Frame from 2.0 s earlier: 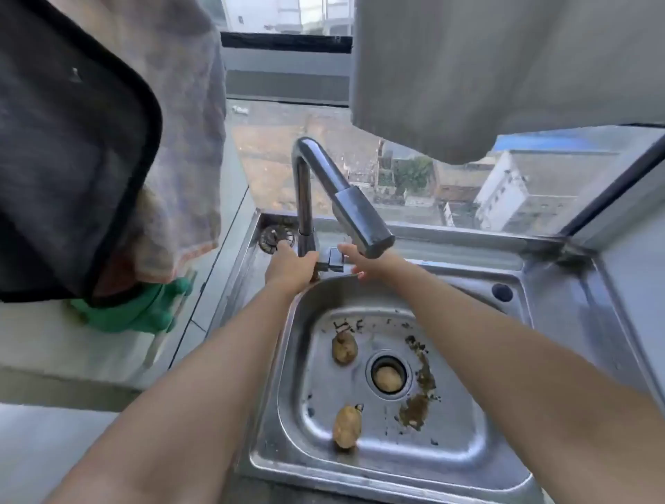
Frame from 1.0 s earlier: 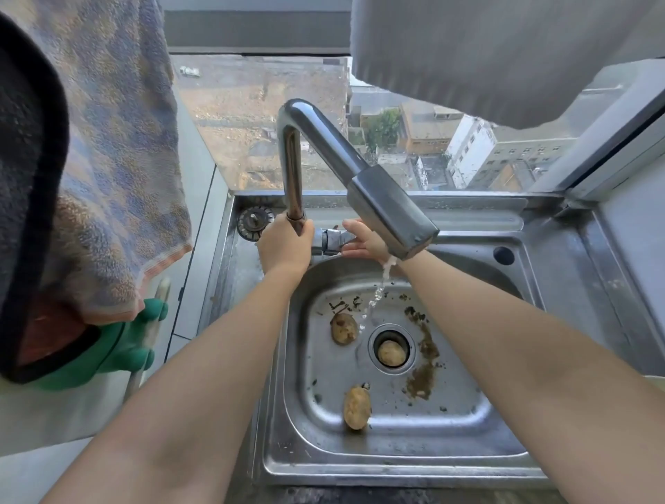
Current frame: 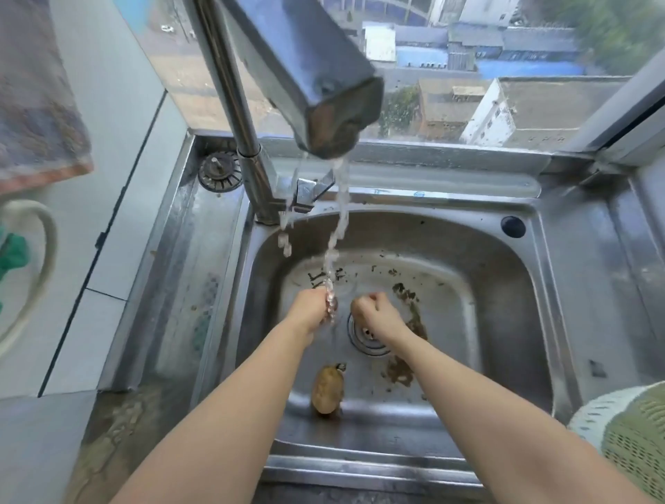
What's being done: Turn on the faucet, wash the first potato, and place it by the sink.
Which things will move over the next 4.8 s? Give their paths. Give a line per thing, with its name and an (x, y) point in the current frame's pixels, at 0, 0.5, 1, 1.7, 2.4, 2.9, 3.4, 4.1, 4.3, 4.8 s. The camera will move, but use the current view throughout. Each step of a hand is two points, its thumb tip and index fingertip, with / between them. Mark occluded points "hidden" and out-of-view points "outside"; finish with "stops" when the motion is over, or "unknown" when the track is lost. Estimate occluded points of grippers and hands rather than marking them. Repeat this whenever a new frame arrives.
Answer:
round yellow potato: (363, 310) (313, 293) (318, 293) (315, 281) (323, 278) (319, 278) (332, 273) (346, 272) (336, 274) (340, 276)
left hand: (327, 296)/(334, 299) (323, 267)/(325, 283) (303, 262)/(317, 284) (300, 264)/(313, 261) (312, 261)/(321, 264) (305, 259)/(307, 253) (312, 245)/(326, 264) (339, 249)/(343, 248) (315, 250)/(343, 257) (323, 241)/(343, 255)
right hand: (358, 300)/(364, 300) (325, 260)/(312, 302) (315, 257)/(312, 289) (316, 267)/(312, 274) (331, 246)/(323, 270) (320, 253)/(308, 267) (342, 247)/(325, 272) (366, 246)/(343, 275) (354, 237)/(326, 286) (331, 232)/(325, 265)

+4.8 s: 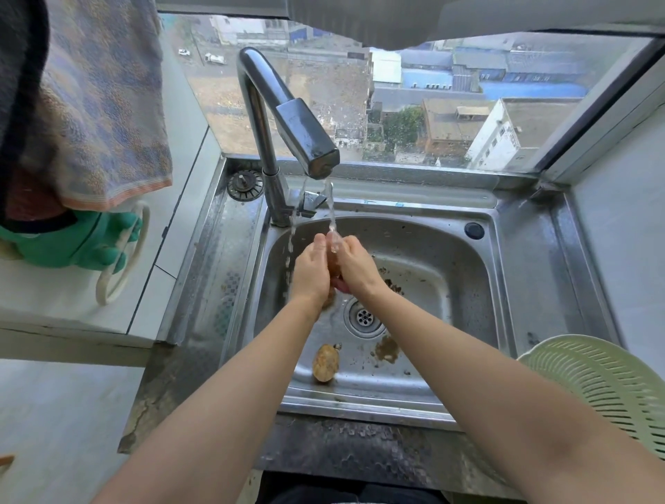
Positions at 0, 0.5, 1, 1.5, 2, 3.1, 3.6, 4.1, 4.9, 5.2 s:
round yellow potato: (334, 259) (333, 256) (337, 256) (335, 259) (327, 259) (329, 259) (327, 267) (317, 259) stops
left hand: (322, 234)/(337, 246) (333, 237)/(336, 236) (329, 245)/(343, 248) (325, 244)/(338, 255) (308, 233)/(328, 248) (314, 231)/(319, 248) (311, 237)/(328, 248) (304, 248)/(324, 258) (286, 243)/(297, 249) (287, 240)/(300, 246)
right hand: (328, 228)/(324, 255) (343, 235)/(329, 264) (353, 234)/(340, 264) (351, 242)/(344, 271) (338, 232)/(325, 272) (334, 231)/(316, 261) (312, 244)/(319, 261) (327, 243)/(315, 247) (319, 235)/(318, 256) (316, 232)/(321, 253)

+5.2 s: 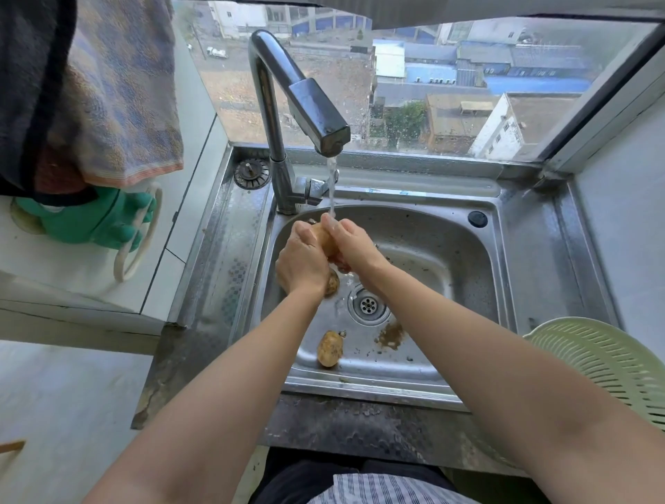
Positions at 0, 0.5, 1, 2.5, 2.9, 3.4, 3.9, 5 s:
round yellow potato: (322, 240) (322, 246) (334, 235) (325, 238) (327, 236) (328, 230) (325, 239) (333, 238)
left hand: (295, 224)/(307, 232) (298, 229)/(324, 253) (320, 214)/(346, 242) (299, 224)/(322, 245) (309, 216)/(322, 228) (308, 220)/(326, 231) (303, 229)/(324, 246) (315, 205)/(333, 246)
right hand: (323, 216)/(327, 238) (315, 227)/(308, 228) (337, 207)/(322, 217) (320, 223)/(311, 215) (327, 224)/(318, 212) (324, 216)/(323, 197) (326, 214)/(323, 209) (333, 213)/(323, 220)

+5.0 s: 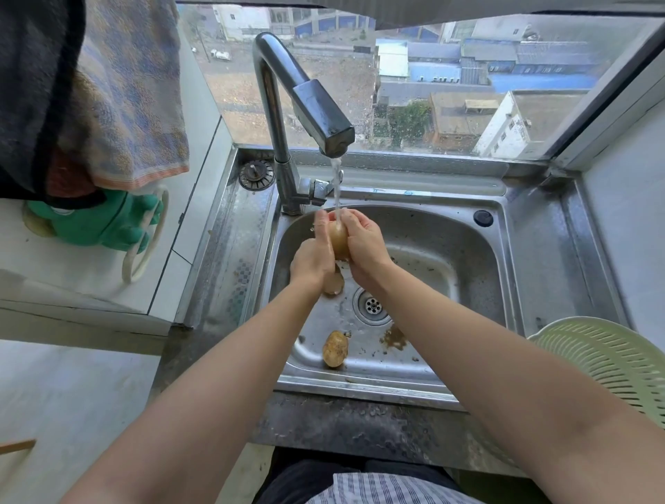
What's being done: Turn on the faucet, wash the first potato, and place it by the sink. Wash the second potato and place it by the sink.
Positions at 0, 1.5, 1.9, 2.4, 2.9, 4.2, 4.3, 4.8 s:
round yellow potato: (338, 238) (324, 249) (235, 291) (224, 313) stops
oblong yellow-brown potato: (335, 349) (335, 349) (335, 349) (335, 349) (333, 343) (335, 250) (335, 252) (342, 253)
left hand: (319, 205)/(337, 247) (322, 230)/(319, 246) (246, 300)/(226, 281) (298, 285)/(304, 284) (313, 291)/(321, 296) (319, 236)/(327, 248) (317, 237)/(324, 249) (326, 237)/(332, 244)
right hand: (338, 213)/(327, 220) (346, 235)/(331, 267) (304, 257)/(295, 271) (330, 313)/(324, 309) (340, 356)/(337, 331) (335, 234)/(332, 233) (332, 239)/(331, 236) (335, 234)/(332, 235)

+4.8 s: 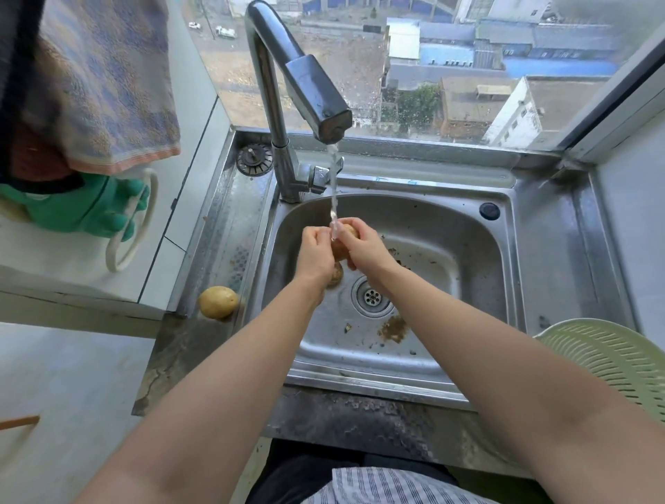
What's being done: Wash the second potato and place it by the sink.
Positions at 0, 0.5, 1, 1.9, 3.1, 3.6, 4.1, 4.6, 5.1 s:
oblong yellow-brown potato: (340, 244) (328, 245) (318, 245) (327, 241) (340, 237) (338, 229) (334, 224) (335, 226) (330, 230)
left hand: (324, 227)/(330, 234) (314, 223)/(316, 240) (297, 239)/(313, 246) (300, 225)/(309, 240) (330, 218)/(346, 253) (320, 212)/(340, 243) (303, 215)/(331, 237) (313, 212)/(338, 245) (308, 220)/(330, 239)
right hand: (333, 225)/(330, 225) (336, 235)/(320, 230) (325, 239)/(314, 234) (324, 235)/(319, 228) (345, 212)/(332, 220) (327, 215)/(326, 209) (318, 217)/(322, 207) (326, 213)/(328, 214) (333, 206)/(333, 214)

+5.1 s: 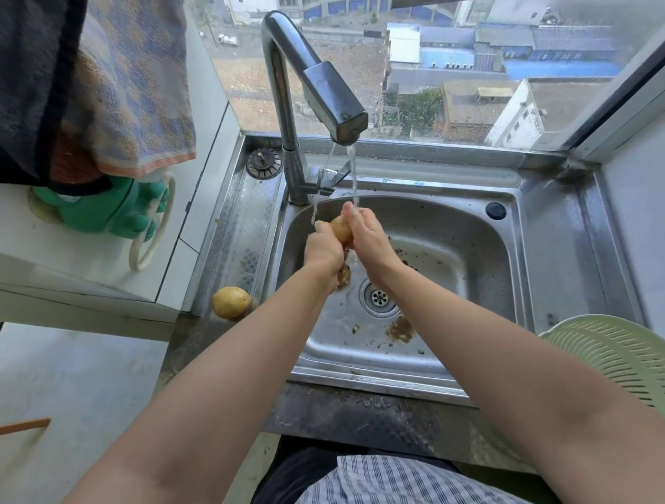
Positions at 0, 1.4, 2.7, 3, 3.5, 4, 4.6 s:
oblong yellow-brown potato: (341, 230) (354, 232) (350, 230) (338, 232) (348, 226) (343, 229) (342, 223)
left hand: (318, 221)/(339, 239) (341, 207)/(342, 228) (361, 225)/(353, 231) (321, 205)/(333, 228) (333, 205)/(334, 228) (344, 206)/(350, 236) (315, 218)/(344, 243)
right hand: (343, 207)/(342, 214) (353, 204)/(351, 235) (365, 224)/(357, 235) (337, 218)/(334, 230) (363, 202)/(348, 234) (361, 209)/(350, 234) (329, 213)/(326, 214)

